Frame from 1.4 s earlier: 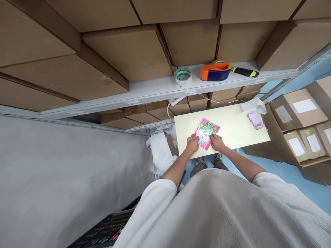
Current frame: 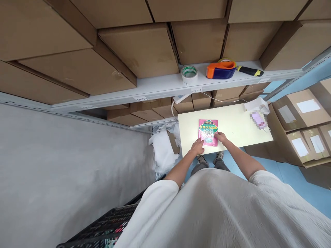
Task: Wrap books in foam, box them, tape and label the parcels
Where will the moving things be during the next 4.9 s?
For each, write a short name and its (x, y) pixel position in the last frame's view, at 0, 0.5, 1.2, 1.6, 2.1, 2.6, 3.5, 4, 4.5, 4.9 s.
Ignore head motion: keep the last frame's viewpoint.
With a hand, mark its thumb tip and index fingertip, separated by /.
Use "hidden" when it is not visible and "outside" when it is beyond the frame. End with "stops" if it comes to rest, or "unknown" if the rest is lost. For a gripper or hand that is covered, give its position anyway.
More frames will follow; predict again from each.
pink book: (208, 132) (210, 129) (203, 131) (203, 131) (207, 126) (202, 131) (189, 125) stops
left hand: (203, 150)/(204, 140) (215, 141)/(213, 135) (193, 141)/(196, 136) (198, 145)/(199, 138) (205, 133)/(206, 132) (195, 135)/(196, 133) (188, 146)/(189, 136) (189, 143)/(188, 134) (189, 142)/(188, 134) (200, 135)/(200, 128)
right hand: (214, 135)/(214, 135) (215, 130)/(216, 131) (212, 136)/(211, 134) (211, 138)/(212, 135) (209, 130)/(211, 130) (204, 137)/(202, 137) (199, 145)/(196, 136) (199, 144)/(195, 135) (205, 140)/(202, 136) (233, 117)/(231, 110)

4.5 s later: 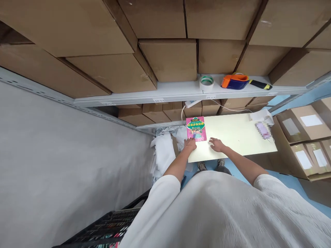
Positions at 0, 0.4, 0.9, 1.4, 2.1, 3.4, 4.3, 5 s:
black and yellow utility knife: (261, 85) (261, 85) (260, 84) (261, 87) (259, 136) stops
orange and blue tape dispenser: (235, 82) (235, 82) (235, 82) (235, 82) (235, 82) (235, 81) (250, 123) (253, 134)
left hand: (196, 146)/(195, 139) (208, 140)/(208, 133) (224, 139)/(223, 133) (234, 140)/(233, 134) (241, 142)/(240, 138) (220, 142)/(220, 136) (231, 143)/(232, 139) (232, 146)/(233, 142)
right hand: (212, 146)/(208, 141) (241, 124)/(239, 118) (260, 92)/(260, 85) (263, 92)/(261, 88) (259, 140)/(257, 138) (237, 85)/(236, 79) (246, 130)/(246, 129) (248, 140)/(248, 138)

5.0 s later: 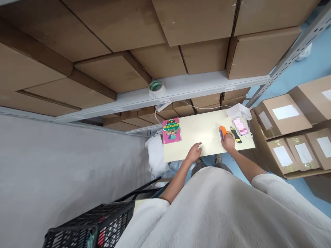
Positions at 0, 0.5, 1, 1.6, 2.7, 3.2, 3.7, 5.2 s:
white foam sheet: (156, 153) (156, 153) (156, 153) (156, 153) (154, 154) (155, 155) (150, 157) (160, 149)
left hand: (200, 148)/(203, 144) (194, 151)/(195, 145) (163, 176)/(163, 169) (144, 181)/(143, 175) (161, 158)/(160, 156) (162, 158)/(161, 156) (160, 156)/(158, 154) (167, 156)/(168, 149)
right hand: (223, 139)/(224, 137) (213, 134)/(215, 132) (172, 154)/(173, 151) (148, 155)/(148, 154) (158, 143)/(157, 140) (158, 145)/(158, 142) (151, 147)/(151, 144) (173, 144)/(179, 143)

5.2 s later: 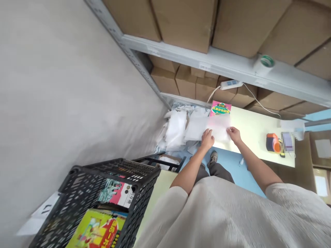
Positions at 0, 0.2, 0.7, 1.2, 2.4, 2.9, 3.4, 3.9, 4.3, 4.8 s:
white foam sheet: (208, 127) (220, 132) (226, 137) (230, 137) (228, 136) (223, 136) stops
left hand: (212, 137)/(213, 130) (220, 142)/(221, 135) (226, 147)/(226, 141) (225, 145)/(226, 139) (211, 138)/(212, 135) (206, 136)/(207, 135) (202, 136)/(203, 134) (197, 135)/(199, 134) (201, 135)/(202, 133) (215, 140)/(216, 137)
right hand: (226, 129)/(227, 130) (236, 135)/(237, 137) (242, 140)/(242, 140) (250, 141)/(248, 141) (241, 145)/(240, 142) (240, 144)/(238, 145) (241, 144)/(239, 144) (247, 149)/(245, 149) (245, 148)/(244, 145) (242, 148)/(243, 144)

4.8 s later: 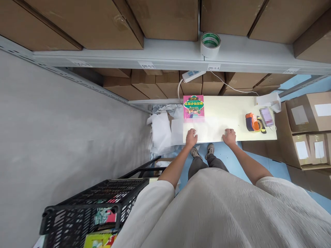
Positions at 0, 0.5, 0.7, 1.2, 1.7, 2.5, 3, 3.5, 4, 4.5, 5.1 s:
pink book: (194, 108) (194, 108) (194, 108) (194, 108) (193, 107) (191, 107) (203, 100) (213, 130) stops
left hand: (195, 135)/(196, 132) (195, 138)/(196, 134) (195, 137)/(196, 134) (197, 135)/(198, 126) (198, 135)/(198, 124) (198, 136)/(197, 124) (198, 135)/(197, 124) (198, 135)/(197, 125) (209, 142)/(210, 132) (206, 142)/(209, 133) (210, 138)/(213, 131)
right hand: (224, 135)/(225, 131) (226, 135)/(226, 131) (225, 135)/(226, 131) (216, 125)/(216, 121) (200, 113)/(202, 113) (198, 111)/(200, 111) (213, 105)/(213, 107) (221, 133)/(221, 133) (230, 134)/(235, 132) (224, 133)/(224, 129) (219, 135)/(216, 134)

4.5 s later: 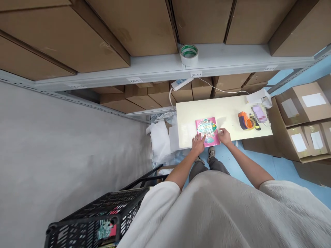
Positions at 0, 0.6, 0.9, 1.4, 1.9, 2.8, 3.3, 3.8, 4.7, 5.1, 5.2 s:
pink book: (207, 132) (207, 131) (207, 131) (207, 131) (199, 131) (186, 136) (202, 129) (206, 129) stops
white foam sheet: (195, 134) (194, 134) (195, 135) (194, 135) (193, 134) (194, 134) (207, 128) (207, 129) (207, 128) stops
left hand: (202, 145)/(205, 136) (206, 140)/(208, 134) (210, 138)/(209, 133) (210, 138)/(209, 134) (204, 136)/(200, 135) (181, 140)/(182, 139) (197, 135)/(198, 132) (200, 133)/(198, 130) (206, 138)/(207, 133) (207, 136)/(207, 134) (209, 137)/(207, 134)
right hand: (219, 134)/(219, 130) (214, 137)/(211, 136) (217, 132)/(217, 131) (212, 133)/(212, 133) (207, 125)/(200, 133) (209, 135)/(211, 133) (218, 128)/(218, 125) (207, 132)/(206, 128) (250, 134)/(248, 131) (255, 129)/(255, 126) (254, 128)/(254, 126)

